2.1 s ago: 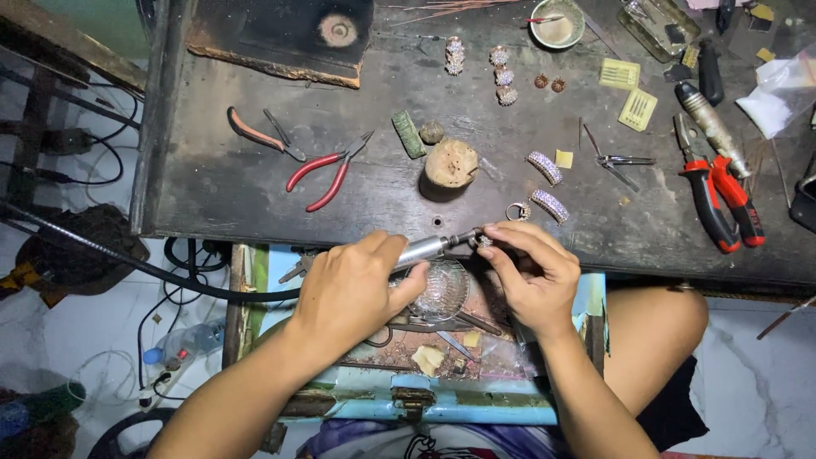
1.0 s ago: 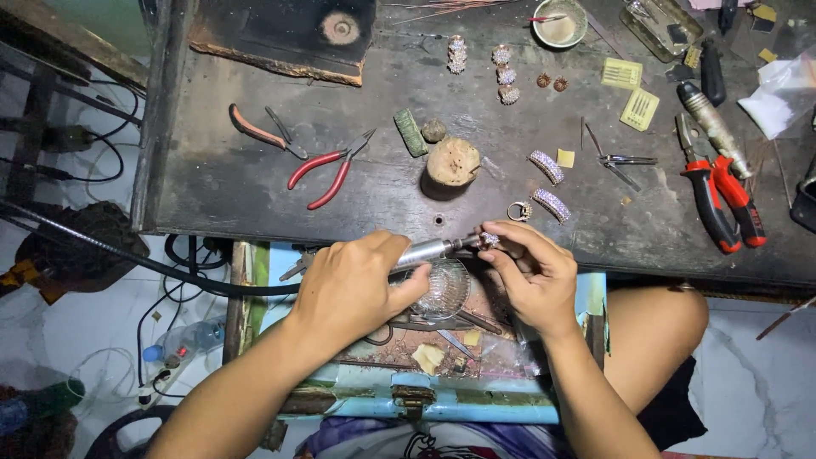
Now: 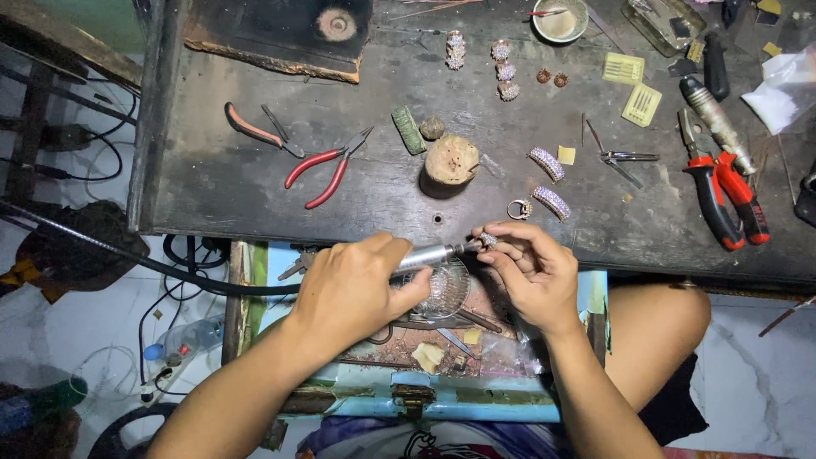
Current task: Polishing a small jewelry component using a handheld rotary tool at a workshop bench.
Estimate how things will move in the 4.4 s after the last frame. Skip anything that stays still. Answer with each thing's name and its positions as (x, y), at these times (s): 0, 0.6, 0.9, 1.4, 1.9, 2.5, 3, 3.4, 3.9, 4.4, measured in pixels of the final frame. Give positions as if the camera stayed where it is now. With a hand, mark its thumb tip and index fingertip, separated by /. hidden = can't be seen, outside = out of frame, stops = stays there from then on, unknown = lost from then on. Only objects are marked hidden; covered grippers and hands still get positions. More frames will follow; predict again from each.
left hand: (424, 272)/(407, 261) (426, 275)/(407, 264) (421, 274)/(404, 257) (423, 277)/(404, 261) (425, 274)/(406, 261) (421, 274)/(403, 263) (418, 273)/(400, 260) (420, 275)/(402, 262) (419, 275)/(401, 262) (411, 268)/(392, 252)

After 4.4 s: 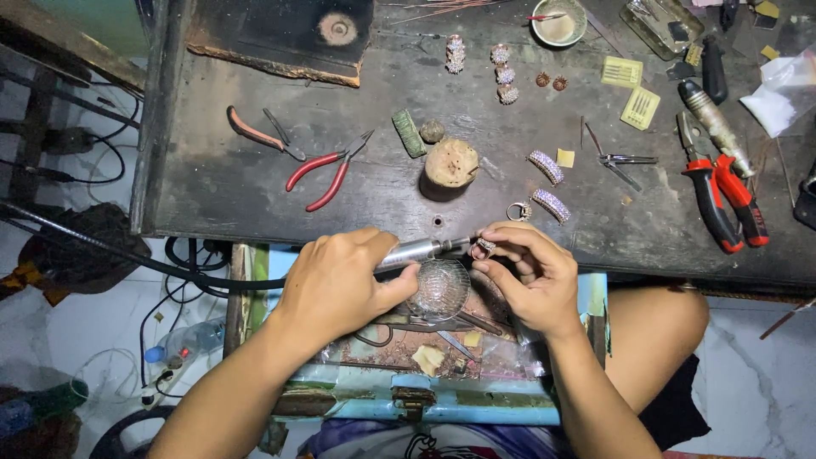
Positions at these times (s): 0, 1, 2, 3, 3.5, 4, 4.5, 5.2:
silver rotary tool handpiece: (405, 252) (411, 264) (397, 230) (401, 229) stops
gold ring with gem cluster: (483, 247) (484, 245) (497, 260) (507, 269) (507, 272) (500, 267) (490, 275) (495, 269)
left hand: (411, 270)/(393, 254) (419, 277)/(400, 268) (408, 244)/(381, 236) stops
right hand: (475, 261)/(485, 238) (478, 256)/(490, 240) (488, 270)/(516, 263) (517, 278)/(523, 265) (518, 283)/(526, 271) (500, 280)/(514, 279) (495, 282)/(518, 273) (497, 278)/(517, 273)

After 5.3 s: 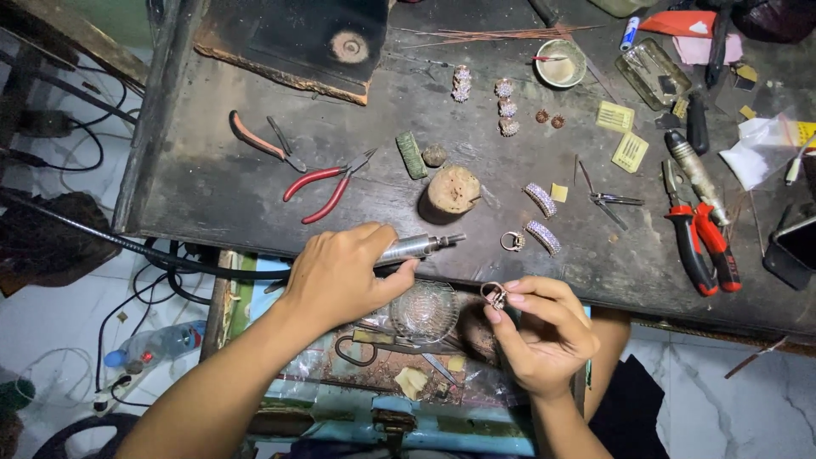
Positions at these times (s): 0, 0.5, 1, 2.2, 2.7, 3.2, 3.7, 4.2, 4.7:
silver rotary tool handpiece: (402, 250) (403, 249) (402, 250) (396, 239) (404, 247) (403, 246) (405, 243) (407, 249) (423, 253)
gold ring with gem cluster: (495, 296) (495, 294) (493, 291) (471, 49) (468, 59) (463, 63) (472, 63) stops
left hand: (409, 263)/(379, 257) (409, 263)/(378, 257) (410, 263)/(380, 255) (405, 255)/(378, 249) (410, 265)/(382, 256) (410, 264)/(381, 255) (415, 263)/(386, 254) (418, 270)/(395, 256) (429, 273)/(422, 254)
right hand: (491, 305)/(511, 302) (490, 305)/(518, 295) (488, 303)/(523, 292) (475, 51)/(475, 36) (472, 57)/(471, 46) (467, 64)/(466, 52) (542, 136)/(543, 117) (502, 258)/(508, 234) (496, 258)/(509, 243)

